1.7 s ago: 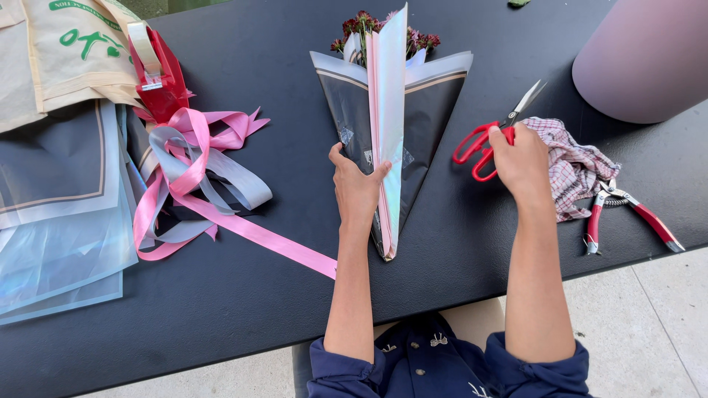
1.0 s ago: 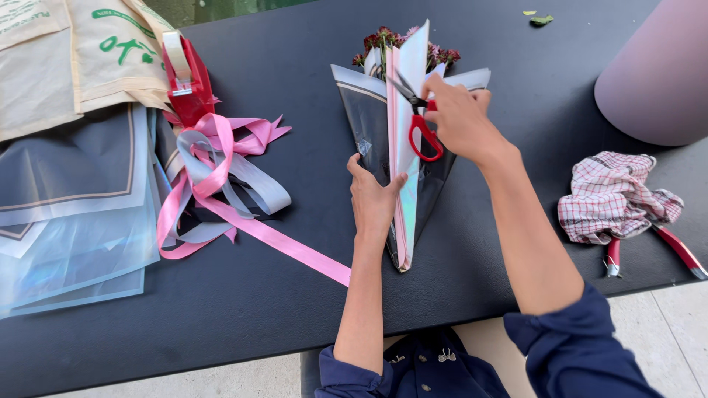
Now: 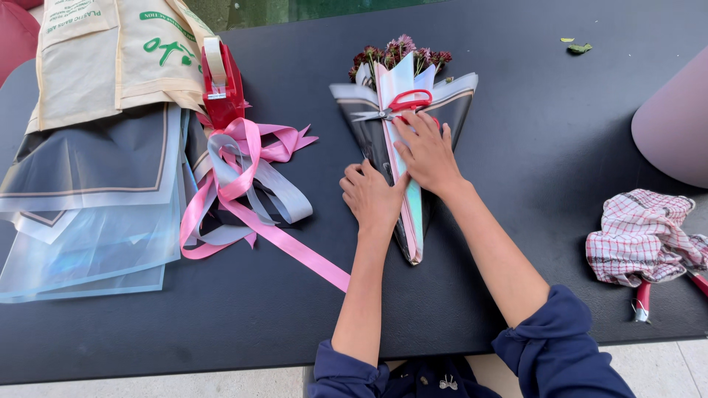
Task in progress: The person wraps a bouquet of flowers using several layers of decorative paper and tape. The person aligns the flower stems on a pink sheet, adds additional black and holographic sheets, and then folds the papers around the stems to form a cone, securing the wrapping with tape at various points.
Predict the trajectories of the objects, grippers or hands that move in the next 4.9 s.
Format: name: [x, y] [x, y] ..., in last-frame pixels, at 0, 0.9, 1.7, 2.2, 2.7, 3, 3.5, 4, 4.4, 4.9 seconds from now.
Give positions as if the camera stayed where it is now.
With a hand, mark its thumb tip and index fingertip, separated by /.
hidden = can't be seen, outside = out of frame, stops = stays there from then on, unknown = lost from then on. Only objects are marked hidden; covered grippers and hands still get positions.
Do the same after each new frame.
red-handled scissors: [396, 113] [416, 105] [389, 109] [397, 103] stops
piece of clear tape: hidden hidden hidden hidden hidden hidden hidden hidden [223, 105] [246, 100]
left hand: [407, 176]/[366, 164] [414, 177]/[383, 144] [405, 178]/[389, 155] [403, 176]/[382, 146] [335, 162]/[325, 139] [251, 156]/[239, 131] [192, 126]/[201, 110] [192, 118]/[211, 105] [229, 117]/[234, 119] [243, 121]/[250, 115]
right hand: [396, 144]/[395, 123] [403, 143]/[410, 119] [377, 146]/[381, 120] [386, 136]/[392, 113] [335, 141]/[328, 127] [259, 140]/[246, 131] [227, 85]/[235, 95] [209, 83]/[231, 86] [222, 103]/[227, 106] [245, 104]/[247, 104]

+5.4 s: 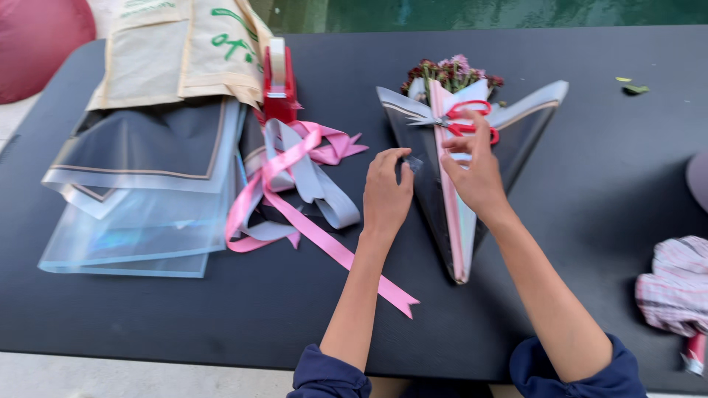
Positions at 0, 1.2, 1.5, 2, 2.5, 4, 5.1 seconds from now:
paper-wrapped flower bouquet: [462, 158] [455, 161] [456, 161] [456, 161] [458, 160] [461, 163] [448, 165]
piece of clear tape: [466, 108] hidden hidden hidden hidden [562, 173] [558, 167]
left hand: [403, 167]/[409, 152] [457, 200]/[427, 167] [459, 198]/[405, 172] [458, 201]/[409, 169] [450, 201]/[399, 170] [452, 206]/[410, 170] [485, 223]/[484, 188]
right hand: [445, 159]/[468, 112] [477, 187]/[504, 148] [477, 186]/[498, 148] [476, 189]/[483, 150] [461, 194]/[490, 145] [491, 197]/[562, 176] [497, 194]/[557, 173]

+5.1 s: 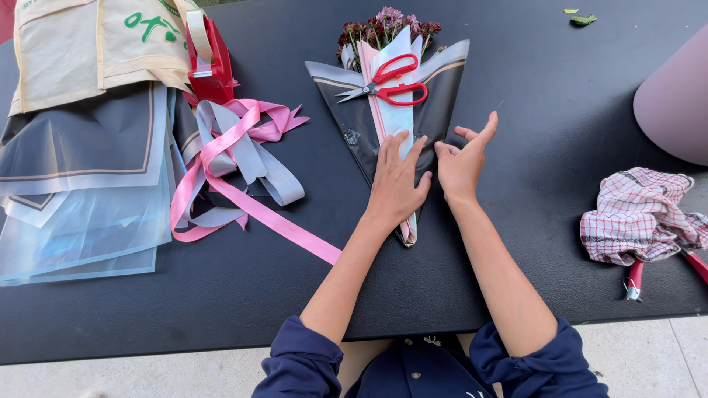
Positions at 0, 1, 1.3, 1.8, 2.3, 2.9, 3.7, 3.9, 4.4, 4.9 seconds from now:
paper-wrapped flower bouquet: [396, 122] [384, 120] [381, 116] [373, 113] [370, 114] [372, 114] [372, 115] [373, 114] [378, 114] [391, 121]
piece of clear tape: [497, 108] [467, 113] [460, 105] [437, 88] [411, 120] [394, 125] [396, 137] [397, 134] [405, 138] hidden
left hand: [428, 175]/[424, 139] [418, 162]/[413, 129] [408, 158]/[407, 126] [394, 160]/[389, 122] [394, 160]/[389, 120] [395, 161]/[389, 120] [395, 162]/[390, 121] [396, 162]/[391, 122] [411, 158]/[389, 114] [383, 156]/[376, 121]
right hand: [442, 145]/[496, 114] [422, 132]/[468, 119] [407, 132]/[463, 109] [401, 124]/[442, 94] [409, 123]/[408, 127] [395, 127]/[400, 126] [397, 167]/[396, 135] [394, 164]/[397, 133] [435, 144]/[431, 123] [414, 152]/[450, 118]

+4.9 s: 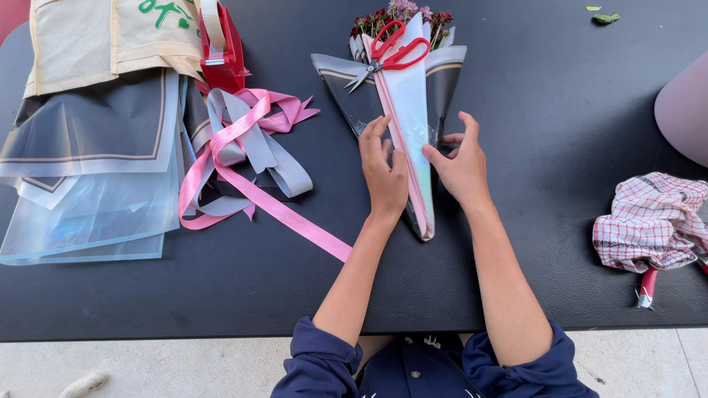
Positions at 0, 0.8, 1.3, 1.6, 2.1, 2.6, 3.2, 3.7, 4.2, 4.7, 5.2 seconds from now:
paper-wrapped flower bouquet: [403, 116] [405, 113] [407, 103] [407, 103] [407, 103] [407, 103] [407, 103] [407, 103] [427, 119] [436, 114] [433, 113]
piece of clear tape: hidden hidden hidden hidden hidden [231, 71] [273, 68] [403, 62] [443, 72] [484, 82] [427, 118]
left hand: [394, 151]/[388, 115] [384, 148]/[349, 129] [297, 119]/[279, 97] [208, 92]/[217, 76] [205, 87]/[221, 73] [206, 75]/[225, 74] [259, 76]/[266, 76] [369, 134]/[364, 135] [408, 150]/[386, 137] [420, 148]/[397, 132] [422, 145]/[402, 140]
right hand: [425, 149]/[463, 115] [404, 158]/[426, 123] [320, 131]/[312, 104] [263, 94]/[254, 79] [219, 48]/[226, 55] [219, 66]/[222, 74] [264, 62]/[263, 65] [394, 104]/[404, 65] [426, 146]/[462, 90] [429, 147]/[489, 86] [424, 130]/[421, 123]

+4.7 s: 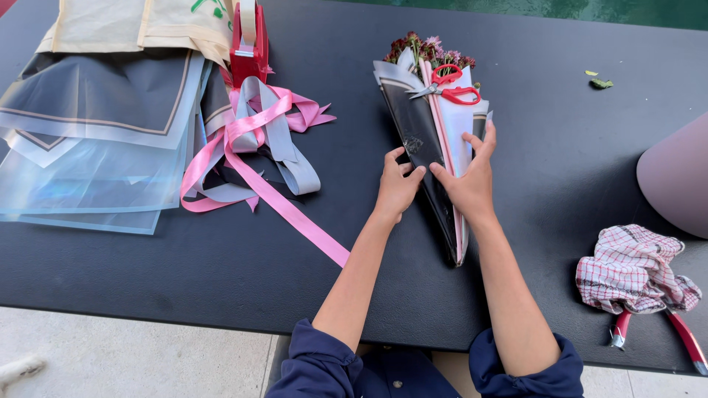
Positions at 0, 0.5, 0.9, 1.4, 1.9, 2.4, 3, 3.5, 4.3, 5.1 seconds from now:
paper-wrapped flower bouquet: [440, 139] [437, 137] [439, 137] [444, 142] [450, 144] [451, 147] [451, 147] [452, 146] [444, 147] [422, 146]
piece of clear tape: [489, 117] [433, 141] [447, 129] [462, 136] [442, 145] [430, 165] [430, 167] [435, 166] [423, 164] hidden
left hand: [422, 167]/[402, 150] [423, 166]/[404, 159] [431, 165]/[427, 156] [435, 172]/[428, 163] [437, 177]/[427, 169] [440, 183]/[433, 168] [444, 183]/[434, 161] [445, 186]/[432, 152] [423, 171]/[419, 154] [418, 156]/[389, 154]
right hand: [431, 167]/[494, 121] [430, 150]/[428, 143] [432, 166]/[447, 130] [441, 173]/[459, 137] [440, 177]/[437, 148] [434, 170]/[433, 169] [434, 172]/[436, 172] [436, 175]/[438, 152] [449, 151]/[449, 133] [459, 161]/[466, 141]

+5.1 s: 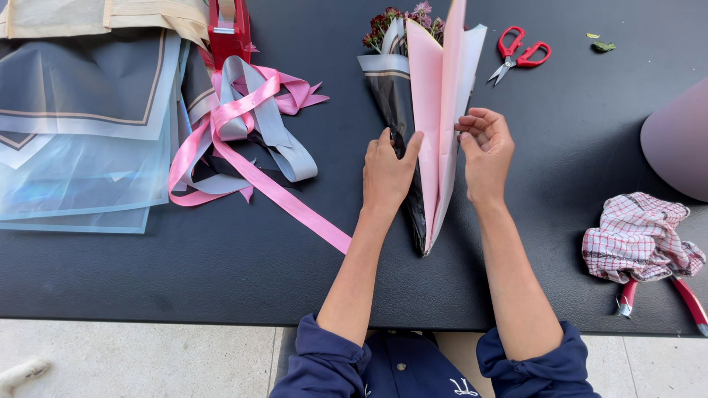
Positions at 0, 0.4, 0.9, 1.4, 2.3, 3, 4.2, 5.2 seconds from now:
paper-wrapped flower bouquet: [421, 122] [417, 120] [413, 116] [412, 118] [396, 107] [372, 97] [342, 80] [345, 72]
left hand: [420, 133]/[388, 132] [415, 145]/[384, 129] [407, 139]/[383, 131] [416, 140]/[381, 133] [384, 131]/[369, 125] [362, 125]/[366, 113] [346, 116]/[337, 107] [339, 113]/[330, 111]
right hand: [462, 135]/[469, 114] [440, 131]/[455, 127] [434, 133]/[435, 126] [446, 141]/[439, 126] [412, 123]/[426, 100] [395, 115]/[393, 93] [345, 93]/[337, 87] [233, 13]/[242, 24]

